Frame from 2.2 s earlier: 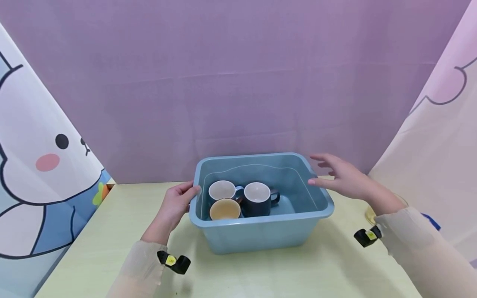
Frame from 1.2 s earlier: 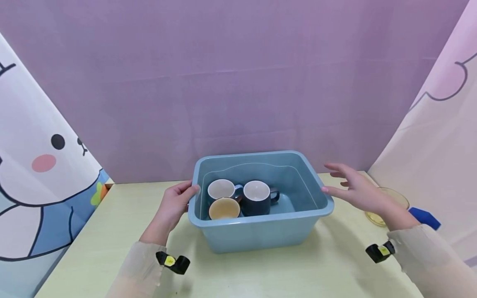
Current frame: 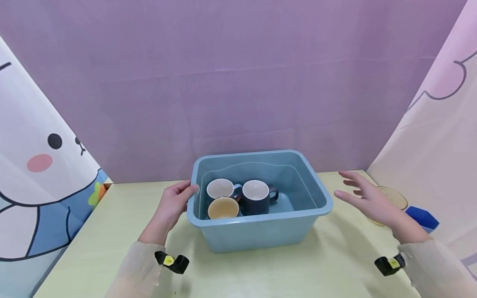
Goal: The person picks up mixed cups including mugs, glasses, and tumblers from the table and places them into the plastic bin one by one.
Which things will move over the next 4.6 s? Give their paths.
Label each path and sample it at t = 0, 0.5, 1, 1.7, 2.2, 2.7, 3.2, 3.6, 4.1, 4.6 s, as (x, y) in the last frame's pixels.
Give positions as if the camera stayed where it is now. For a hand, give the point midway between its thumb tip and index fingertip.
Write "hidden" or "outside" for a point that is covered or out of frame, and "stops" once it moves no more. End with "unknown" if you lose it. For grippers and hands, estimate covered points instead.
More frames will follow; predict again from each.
right hand: (338, 183) (347, 185) (359, 185) (372, 186) (377, 187) (382, 186) (386, 189) (387, 191) (385, 193) (384, 195)

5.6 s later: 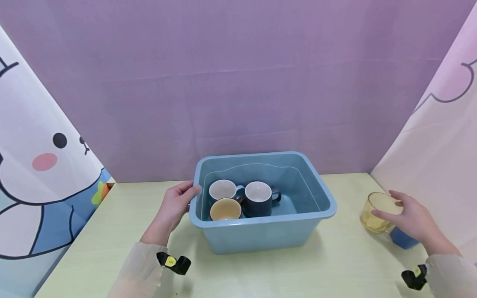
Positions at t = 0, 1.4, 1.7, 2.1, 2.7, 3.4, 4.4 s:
yellow transparent glass: (380, 212) (379, 205) (376, 202) (371, 198) (362, 191) (354, 183) (348, 172)
right hand: (381, 200) (381, 194) (380, 191) (378, 187) (370, 181) (361, 173) (355, 163)

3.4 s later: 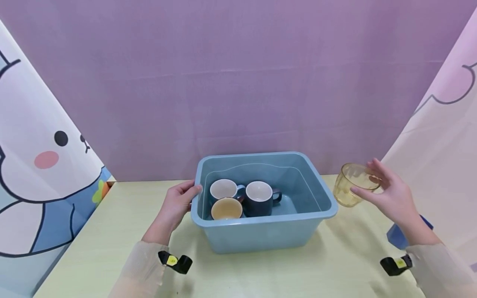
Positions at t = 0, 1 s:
yellow transparent glass: (356, 184) (349, 172)
right hand: (362, 174) (356, 164)

